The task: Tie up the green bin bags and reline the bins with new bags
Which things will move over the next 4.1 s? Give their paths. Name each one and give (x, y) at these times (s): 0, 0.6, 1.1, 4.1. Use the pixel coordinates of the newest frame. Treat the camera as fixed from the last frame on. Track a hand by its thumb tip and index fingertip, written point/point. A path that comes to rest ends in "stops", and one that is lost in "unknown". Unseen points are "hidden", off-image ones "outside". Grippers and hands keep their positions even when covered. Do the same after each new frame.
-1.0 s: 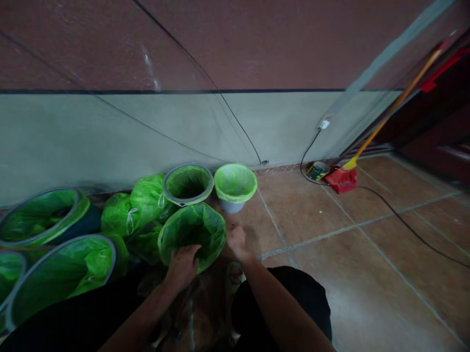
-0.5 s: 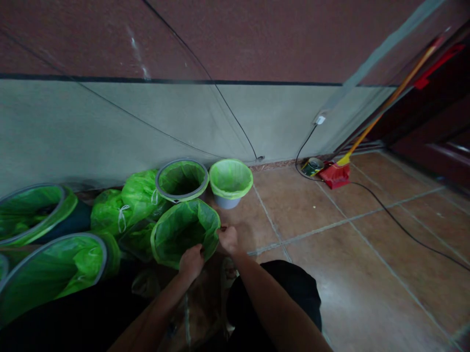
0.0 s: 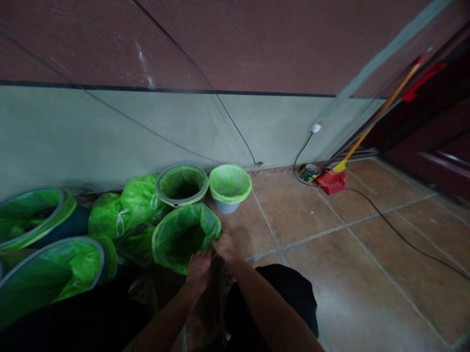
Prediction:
left hand: (210, 266)/(213, 257) (171, 269)/(184, 266) (200, 272)/(206, 263) (207, 239)/(208, 234)
right hand: (215, 243)/(219, 234) (229, 228)/(226, 231) (225, 248)/(221, 245) unknown

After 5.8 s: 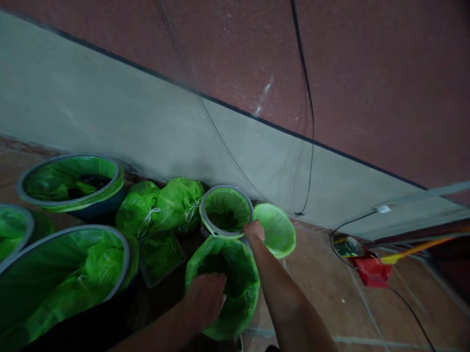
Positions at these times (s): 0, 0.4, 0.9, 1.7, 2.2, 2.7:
grey plastic bin rim ring: (227, 211) (231, 201) (242, 278) (228, 276) (223, 279) (223, 282)
left hand: (224, 299)/(229, 285) (217, 267)/(216, 260) (205, 234)/(206, 242) (203, 263)/(204, 253) (196, 266)/(196, 259) (195, 271)/(194, 269)
right hand: (247, 225)/(251, 226) (258, 216)/(260, 215) (277, 311)/(275, 304) (260, 294)/(260, 287) (257, 295)/(259, 288) (258, 299)/(257, 293)

